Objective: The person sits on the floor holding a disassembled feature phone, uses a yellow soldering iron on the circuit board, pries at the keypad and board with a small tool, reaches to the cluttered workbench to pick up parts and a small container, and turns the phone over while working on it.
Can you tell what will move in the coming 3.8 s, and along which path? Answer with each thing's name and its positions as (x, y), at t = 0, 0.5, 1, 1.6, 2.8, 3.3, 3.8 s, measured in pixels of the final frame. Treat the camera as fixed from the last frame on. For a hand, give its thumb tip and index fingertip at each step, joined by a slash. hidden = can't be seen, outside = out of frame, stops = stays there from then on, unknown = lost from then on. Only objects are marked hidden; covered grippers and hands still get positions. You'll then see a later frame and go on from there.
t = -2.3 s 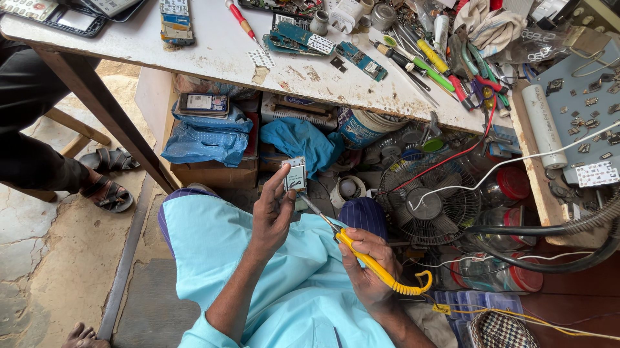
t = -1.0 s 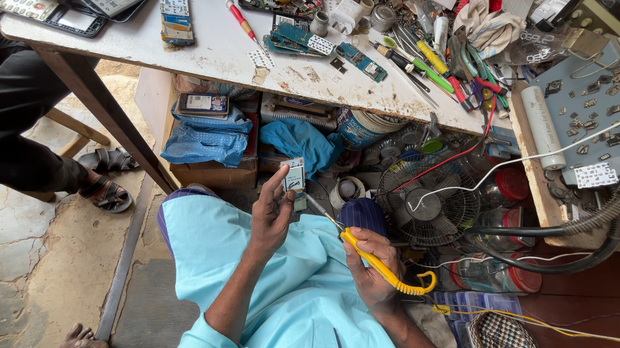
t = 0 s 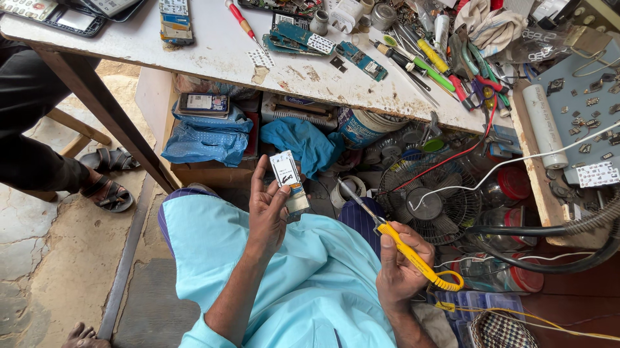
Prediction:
yellow soldering iron: (399, 243) (401, 239) (403, 238) (404, 239) (368, 254) stops
phone board with white keypad and screen: (289, 180) (283, 196) (293, 204) (298, 194) (305, 193) stops
left hand: (284, 187)/(264, 158) (277, 191)/(274, 189) (291, 207)/(279, 195) (288, 205)/(284, 196) (301, 207)/(296, 193) stops
right hand: (387, 241)/(405, 238) (388, 237)/(405, 232) (391, 236)/(407, 230) (391, 237)/(408, 232) (348, 248)/(366, 243) stops

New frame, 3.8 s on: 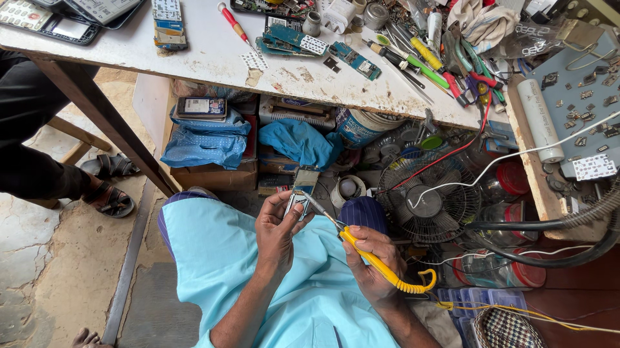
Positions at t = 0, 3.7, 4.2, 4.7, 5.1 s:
phone board with white keypad and screen: (301, 191) hidden outside hidden hidden

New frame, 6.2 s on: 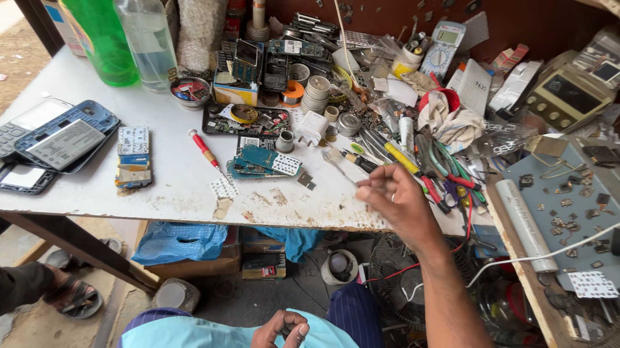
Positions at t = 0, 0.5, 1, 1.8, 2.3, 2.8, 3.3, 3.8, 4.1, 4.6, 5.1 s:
teal circuit board with white label: (373, 186) (358, 209) (331, 264) (324, 267) (319, 266) (316, 266) (314, 266) (314, 266) (314, 269) (351, 183) (349, 182)
left hand: (306, 323)/(301, 324) (317, 295)/(316, 282) (318, 272)/(316, 249) (311, 276)/(315, 259) (307, 274)/(310, 258) (303, 271)/(307, 254) (300, 270)/(301, 259) (301, 273)/(304, 260) (305, 278)/(306, 267) (304, 288)/(306, 272) (295, 288)/(296, 273)
right hand: (364, 191)/(369, 177) (392, 222)/(371, 218) (360, 278)/(340, 270) (335, 300)/(358, 268) (330, 298)/(350, 267) (326, 299)/(348, 267) (321, 301)/(342, 269) (320, 299)/(338, 267) (321, 296)/(340, 264) (362, 207)/(377, 167) (291, 185)/(302, 141)

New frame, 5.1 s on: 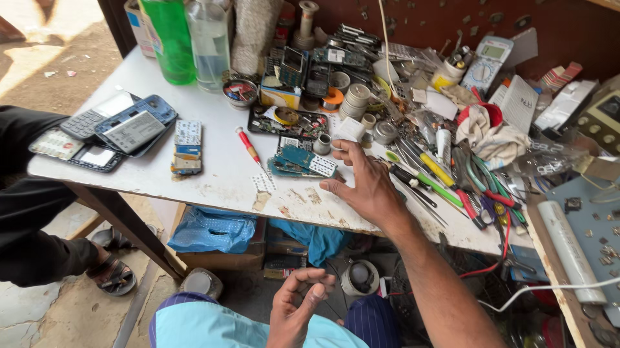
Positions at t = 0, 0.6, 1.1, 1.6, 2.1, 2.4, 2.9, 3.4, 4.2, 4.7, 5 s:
teal circuit board with keypad membrane: (308, 161) (323, 197) (348, 276) (343, 274) (341, 273) (340, 278) (346, 287) (339, 292) (337, 297) (325, 302) (316, 306)
black tweezers: (419, 193) (419, 193) (419, 193) (419, 193) (419, 193) (419, 193) (419, 193) (419, 193) (436, 207) (447, 217) (456, 227)
left hand: (320, 287)/(322, 273) (318, 283)/(319, 254) (333, 286)/(332, 262) (330, 280)/(327, 259) (328, 279)/(325, 258) (333, 289)/(341, 269) (335, 296)/(353, 280) (330, 300)/(348, 285) (324, 302)/(343, 288) (313, 306)/(330, 292) (305, 314)/(319, 299)
right hand: (325, 186)/(339, 145) (338, 232)/(364, 202) (378, 295)/(353, 296) (369, 290)/(344, 292) (367, 292)/(342, 291) (345, 314)/(364, 290) (344, 328)/(373, 308) (411, 298)/(431, 286) (435, 202)/(433, 194) (468, 248)/(459, 216) (466, 252)/(462, 234)

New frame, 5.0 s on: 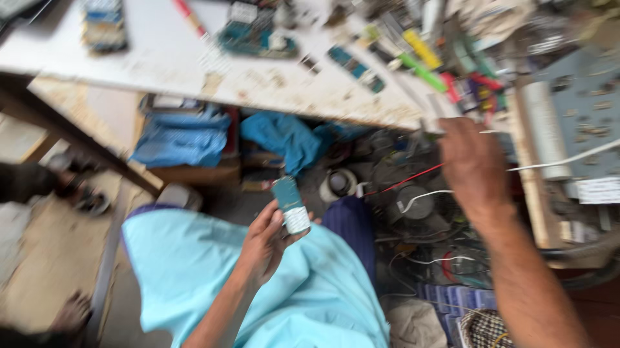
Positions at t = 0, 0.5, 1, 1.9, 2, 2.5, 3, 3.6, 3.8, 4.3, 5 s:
teal circuit board with keypad membrane: (291, 205) (280, 237) (277, 238) stops
black tweezers: (437, 111) (319, 245) (301, 243) (298, 249) (301, 245) (300, 251) (299, 251) (300, 251) (300, 251) (302, 248) (297, 255)
left hand: (279, 211)/(293, 198) (279, 249)/(277, 231) (281, 249)/(272, 226) stops
right hand: (444, 139)/(442, 119) (323, 257)/(313, 233) (296, 245)/(295, 235) (291, 246)/(289, 237) (293, 244)/(292, 235) (290, 245)/(288, 236) (289, 247)/(287, 238) (289, 246)/(286, 237) (289, 246)/(287, 237) (292, 246)/(289, 237) (287, 250)/(286, 241)

